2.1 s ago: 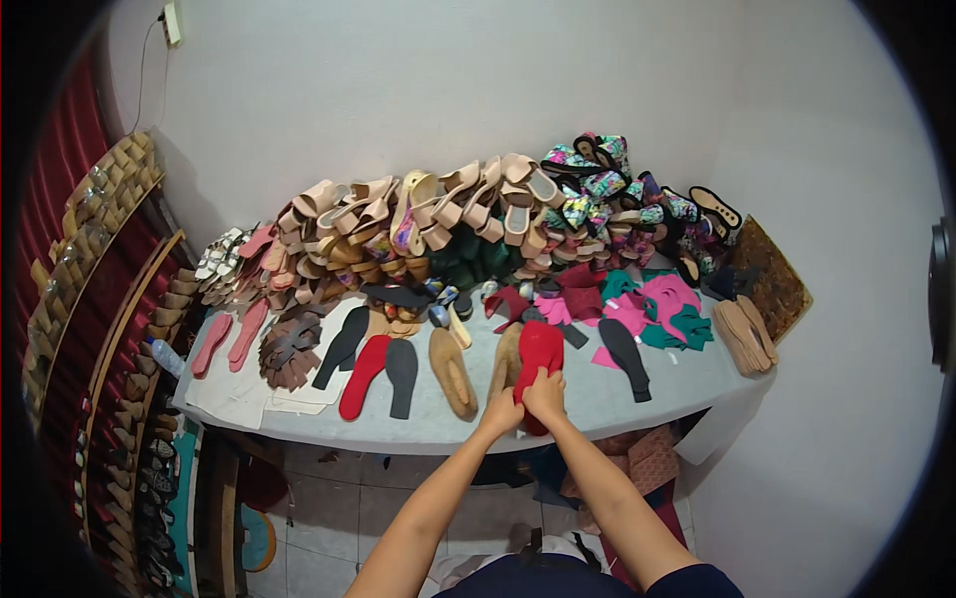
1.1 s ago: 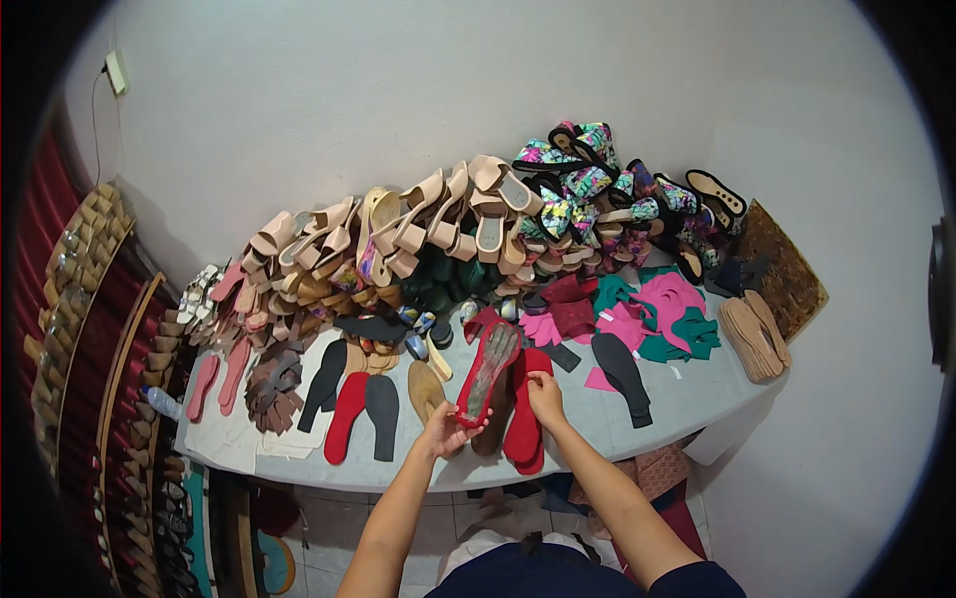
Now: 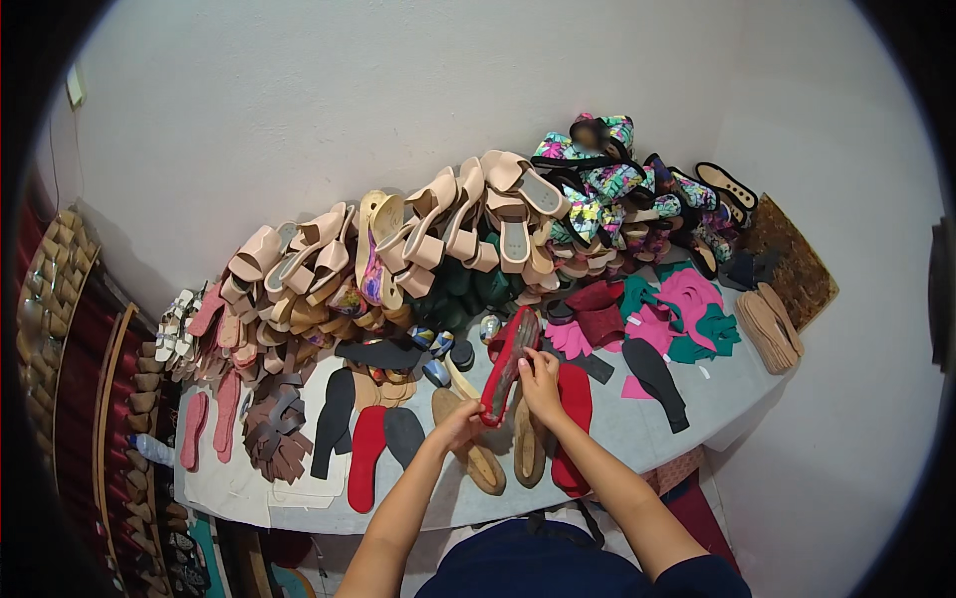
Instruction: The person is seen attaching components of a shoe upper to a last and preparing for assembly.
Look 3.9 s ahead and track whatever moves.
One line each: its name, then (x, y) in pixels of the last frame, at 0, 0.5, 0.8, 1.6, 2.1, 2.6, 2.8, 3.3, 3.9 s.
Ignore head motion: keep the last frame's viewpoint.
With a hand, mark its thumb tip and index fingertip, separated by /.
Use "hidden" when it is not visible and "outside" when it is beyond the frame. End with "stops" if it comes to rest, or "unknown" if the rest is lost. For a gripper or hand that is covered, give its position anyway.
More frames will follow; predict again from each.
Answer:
red insole: (509, 368) (481, 383) (467, 398) (473, 399) (449, 365) (445, 356) hidden hidden hidden
wooden shoe last: (529, 437) (529, 437) (529, 437) (506, 395) (476, 397) (470, 405) (466, 407) (469, 412) (490, 438)
maroon fabric shoe upper: (515, 343) (515, 343) (515, 343) (515, 343) (515, 343) (506, 340) (510, 346) (495, 326) (486, 331)
left hand: (482, 405)/(501, 400) (454, 372)/(482, 375) (435, 375)/(478, 376) (442, 376)/(483, 379) (446, 382)/(483, 379) (448, 386)/(491, 389) (458, 394)/(488, 397) (447, 393)/(491, 402) (467, 418)/(514, 429)
right hand: (519, 365)/(525, 347) (490, 395)/(495, 369) (501, 411)/(513, 385) (509, 420)/(522, 381) (479, 419)/(489, 378) (510, 356)/(523, 325) (519, 359)/(525, 329) (501, 331)/(511, 310) (500, 358)/(499, 324)

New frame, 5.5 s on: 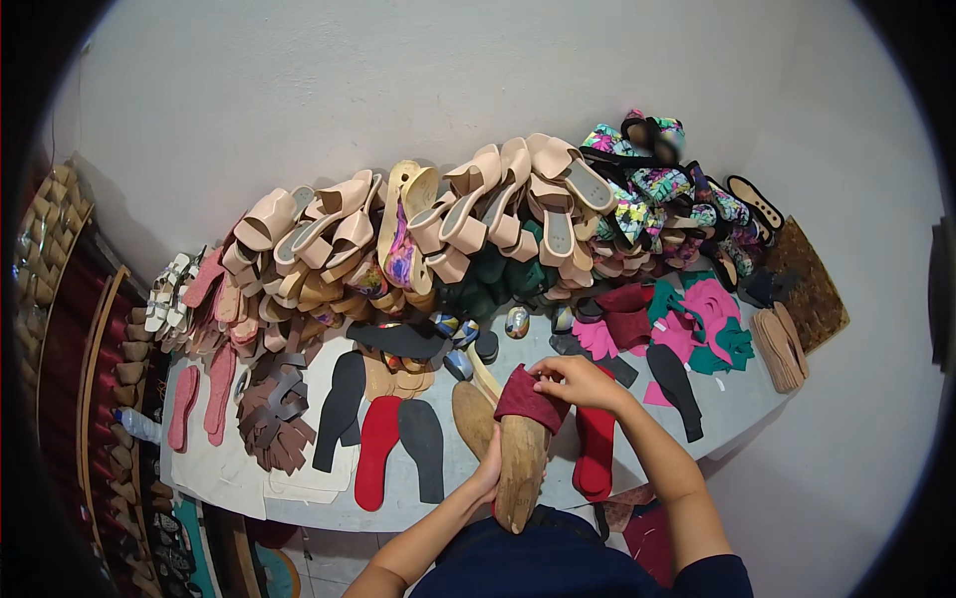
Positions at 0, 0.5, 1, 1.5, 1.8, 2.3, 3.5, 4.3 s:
wooden shoe last: (521, 448) (518, 449) (517, 450) (523, 455) (517, 455) (517, 456) (498, 455) (511, 451)
maroon fabric shoe upper: (532, 399) (515, 405) (521, 406) (530, 411) (520, 410) (520, 412) (504, 417) (514, 411)
left hand: (492, 422)/(543, 441) (490, 425)/(540, 442) (491, 425)/(539, 440) (500, 422)/(545, 439) (494, 426)/(541, 441) (485, 424)/(540, 439) (471, 433)/(526, 443) (482, 429)/(533, 445)
right hand: (538, 385)/(534, 369) (545, 375)/(536, 368) (554, 388)/(546, 376) (494, 398)/(497, 374) (489, 413)/(488, 392) (477, 385)/(490, 381) (538, 391)/(524, 392) (549, 387)/(521, 394)

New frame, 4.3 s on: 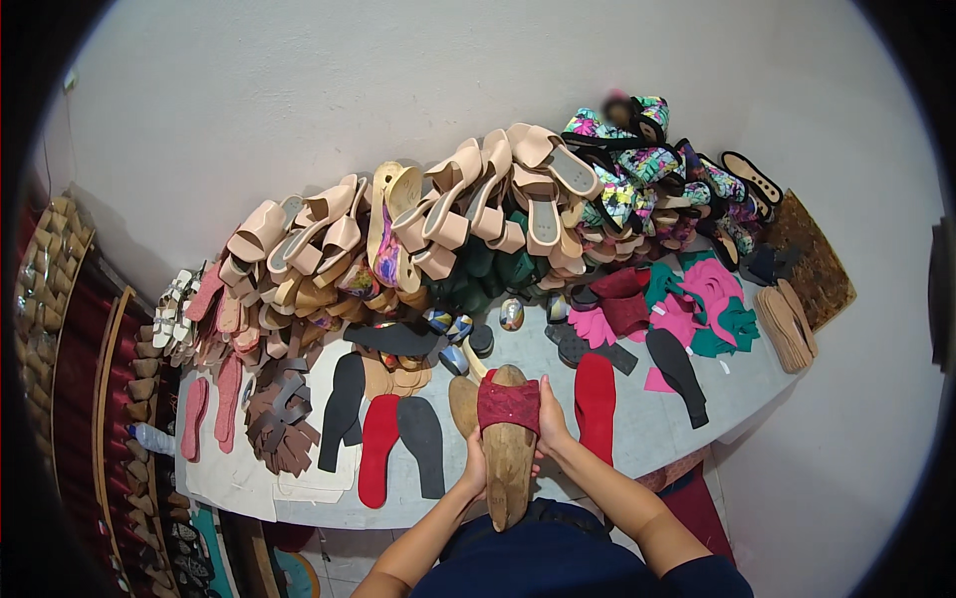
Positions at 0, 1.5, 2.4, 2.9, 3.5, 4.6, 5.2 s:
wooden shoe last: (508, 446) (530, 442) stops
maroon fabric shoe upper: (508, 405) (524, 399) (527, 403) (525, 404) (526, 404) stops
left hand: (477, 424)/(530, 438) (499, 416)/(534, 420) (493, 380)/(512, 376) (487, 395)/(503, 382) (488, 395)/(501, 386) (487, 409)/(490, 409) (490, 400)/(503, 395)
right hand: (544, 379)/(516, 387) (535, 413)/(548, 378) (537, 418)/(550, 381) (537, 423)/(555, 385) (561, 421)/(555, 403) stops

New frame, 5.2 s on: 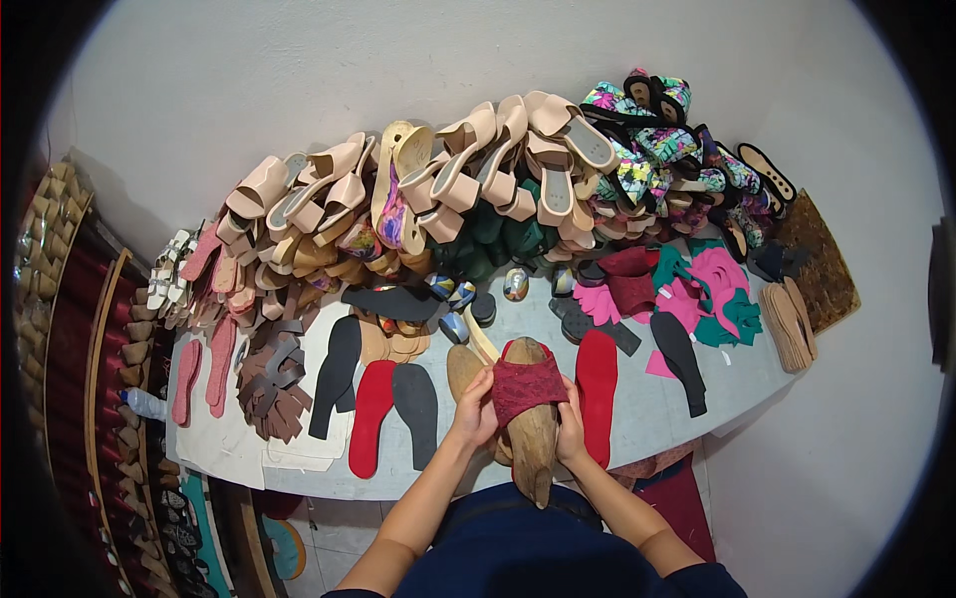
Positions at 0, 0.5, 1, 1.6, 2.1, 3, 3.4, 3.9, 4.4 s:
red insole: hidden hidden hidden hidden hidden (502, 468) (495, 456) (492, 449) (496, 439)
wooden shoe last: (530, 423) (530, 422) (524, 423) (524, 424) (521, 425) (518, 421) (507, 411) (498, 407) (504, 393)
maroon fabric shoe upper: (527, 386) (529, 384) (524, 382) (522, 383) (517, 386) (508, 380) (493, 366) (483, 364) (482, 352)
left hand: (489, 372)/(503, 367) (495, 361)/(525, 359) (498, 364)/(529, 365) (497, 368)/(526, 370) (494, 373)/(516, 371) (473, 366)/(512, 361) (452, 351)/(498, 343) (444, 358)/(486, 348) (442, 339)/(478, 334)
right hand: (560, 399)/(553, 375) (560, 398)/(552, 373) (556, 397)/(554, 383) (556, 414)/(551, 406) (546, 417)/(533, 410) (543, 401)/(525, 397) (517, 449)/(531, 379) (504, 454)/(520, 382) (514, 440)/(520, 368)

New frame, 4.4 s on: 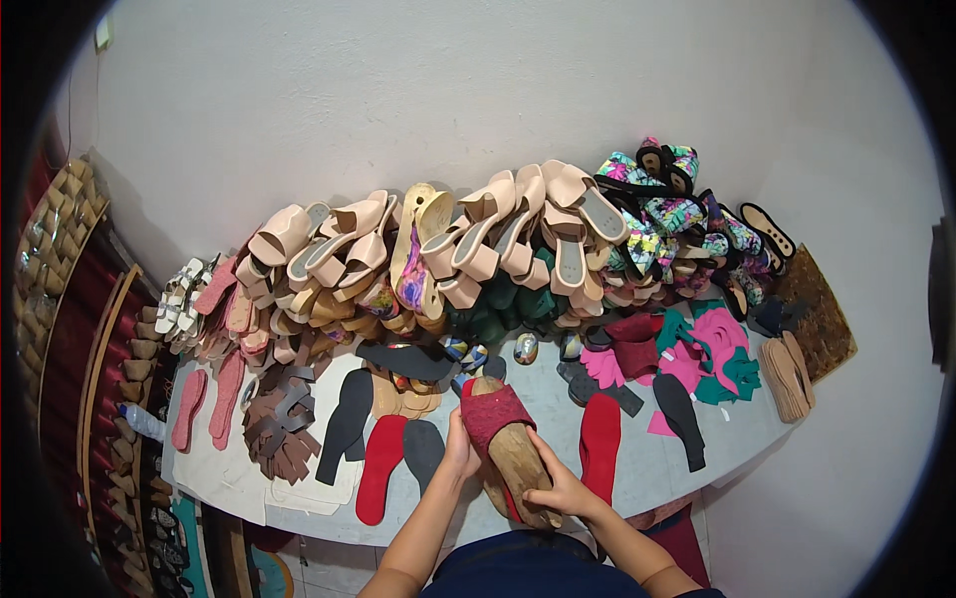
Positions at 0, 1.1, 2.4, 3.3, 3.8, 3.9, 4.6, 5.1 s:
red insole: (505, 493) (503, 470) (491, 479) (465, 425) (481, 430) (485, 429) (538, 418) (535, 424)
wooden shoe last: (514, 451) (507, 426) (492, 429) (544, 460) (549, 435) (551, 435) hidden hidden
maroon fabric shoe upper: (494, 413) (483, 392) (478, 393) (441, 391) (464, 391) (469, 391) (536, 376) (534, 384)
left hand: (456, 399)/(491, 395) (450, 368)/(485, 367) (462, 393)/(485, 382) (430, 395)/(456, 383) (450, 397)/(477, 389) (457, 396)/(484, 389) (518, 418)/(520, 418) (510, 421)/(507, 418)
right hand: (523, 496)/(531, 429) (525, 470)/(522, 404) (498, 473)/(514, 405) (563, 480)/(547, 442) (538, 457)/(565, 419) (539, 456)/(566, 422) (549, 414)/(551, 414) (543, 419)/(542, 414)

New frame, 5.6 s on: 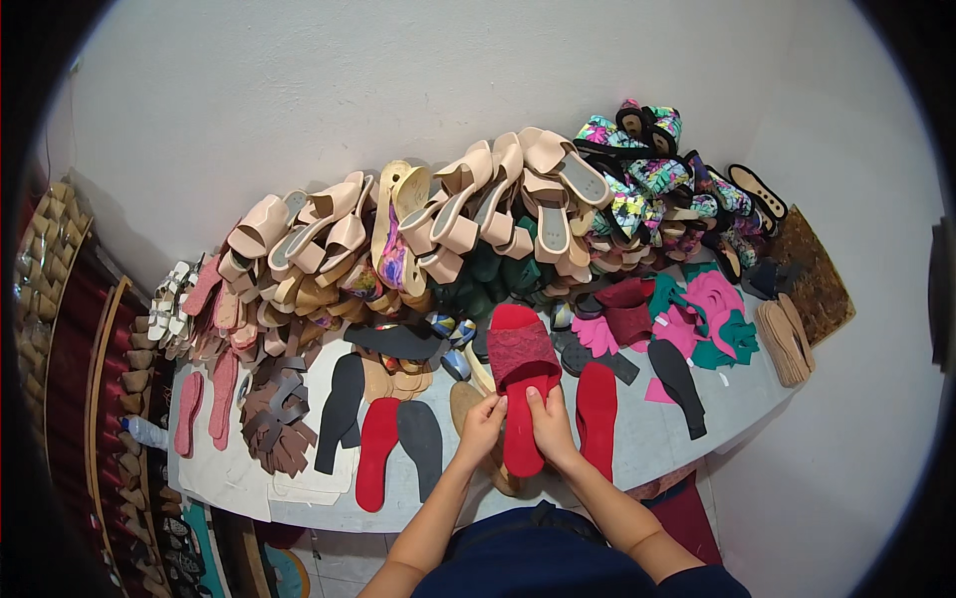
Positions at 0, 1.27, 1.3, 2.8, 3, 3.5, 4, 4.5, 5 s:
red insole: (523, 395) (503, 398) (503, 398) (522, 406) (505, 425) (501, 424) (496, 398) (502, 417) (509, 418)
maroon fabric shoe upper: (521, 351) (504, 360) (504, 360) (514, 374) (486, 399) (484, 397) (500, 385) (496, 392) (529, 396)
left hand: (506, 400)/(515, 401) (485, 395)/(498, 396) (485, 395)/(498, 396) (495, 395)/(507, 373) (440, 376)/(501, 362) (451, 376)/(486, 364) (502, 422)/(489, 396) (466, 397)/(516, 399) (523, 440)/(480, 378)
right hand: (534, 388)/(533, 379) (545, 377)/(548, 365) (545, 378)/(548, 368) (531, 398)/(524, 393) (516, 406)/(505, 408) (508, 406)/(499, 409) (514, 420)/(523, 390) (521, 382)/(520, 365) (548, 374)/(548, 360)

